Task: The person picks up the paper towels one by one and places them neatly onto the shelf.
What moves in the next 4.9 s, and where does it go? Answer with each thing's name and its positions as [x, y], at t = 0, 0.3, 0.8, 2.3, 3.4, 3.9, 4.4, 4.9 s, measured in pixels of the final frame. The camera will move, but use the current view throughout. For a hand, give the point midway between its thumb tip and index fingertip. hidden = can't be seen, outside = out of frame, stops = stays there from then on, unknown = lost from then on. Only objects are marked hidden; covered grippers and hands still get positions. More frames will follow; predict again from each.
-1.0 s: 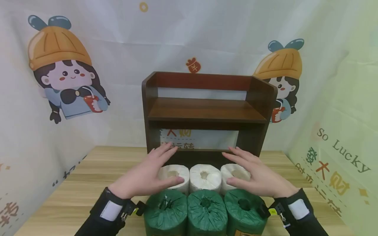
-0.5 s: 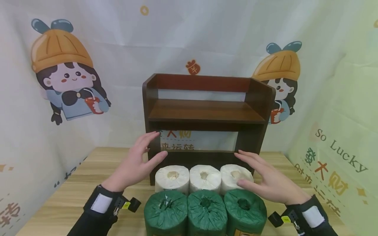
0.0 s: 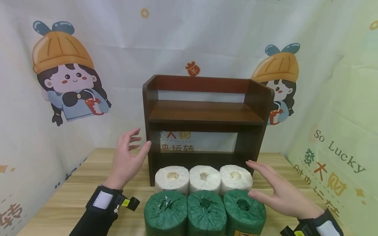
green-wrapped paper roll: [244, 216] [244, 216] [244, 216] [245, 216] [252, 211] [253, 185] [250, 142] [249, 116]
left hand: [145, 135] [145, 136] [149, 142] [153, 146] stops
right hand: [240, 173] [244, 177] [244, 186] [238, 203] [246, 196] [247, 172] [245, 134] [245, 109]

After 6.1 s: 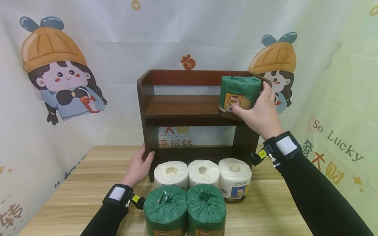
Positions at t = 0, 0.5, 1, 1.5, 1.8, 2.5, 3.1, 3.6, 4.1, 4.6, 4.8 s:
right hand: [238, 95] [238, 95] [237, 93] [237, 96] [234, 103] [225, 143] [212, 186] [207, 200] [205, 203] stops

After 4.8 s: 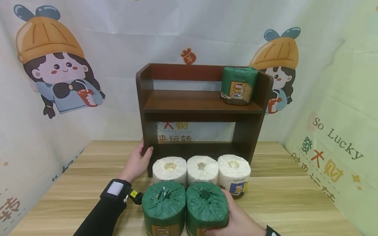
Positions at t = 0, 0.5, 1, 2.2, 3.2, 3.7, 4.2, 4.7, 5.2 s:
green-wrapped paper roll: [207, 210] [208, 212] [209, 211] [210, 193] [215, 126] [218, 101] [214, 94] [211, 89] [208, 87]
right hand: [203, 200] [205, 200] [206, 199] [206, 184] [211, 121] [212, 99] [214, 91] stops

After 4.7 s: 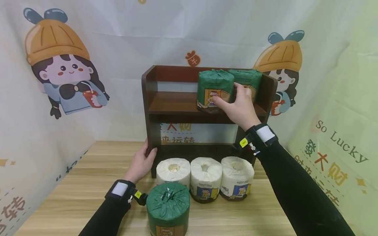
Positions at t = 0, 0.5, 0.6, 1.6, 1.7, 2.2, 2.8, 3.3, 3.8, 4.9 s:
right hand: [217, 92] [216, 94] [216, 95] [215, 107] [214, 111] [201, 141] [184, 177] [176, 192] [170, 199] [170, 203]

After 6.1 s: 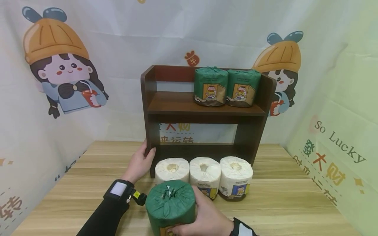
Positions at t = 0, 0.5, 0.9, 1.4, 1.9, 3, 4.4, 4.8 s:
green-wrapped paper roll: [171, 210] [174, 197] [178, 173] [179, 140] [180, 110] [180, 95] [176, 87] [175, 86]
right hand: [170, 199] [174, 185] [177, 163] [177, 132] [180, 105] [186, 93] [176, 103] [174, 105]

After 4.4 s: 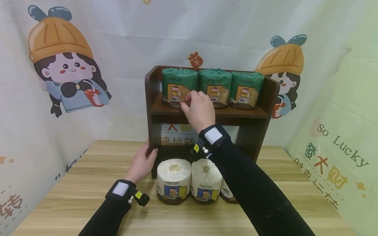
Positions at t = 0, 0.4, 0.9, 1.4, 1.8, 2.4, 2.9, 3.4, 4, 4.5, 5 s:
white-wrapped paper roll: [174, 181] [174, 181] [174, 181] [174, 181] [174, 181] [174, 181] [174, 181] [173, 181] [172, 179] [174, 169] [176, 167]
right hand: [180, 104] [177, 106] [183, 113] [202, 120] [237, 127] [246, 139] [245, 144] stops

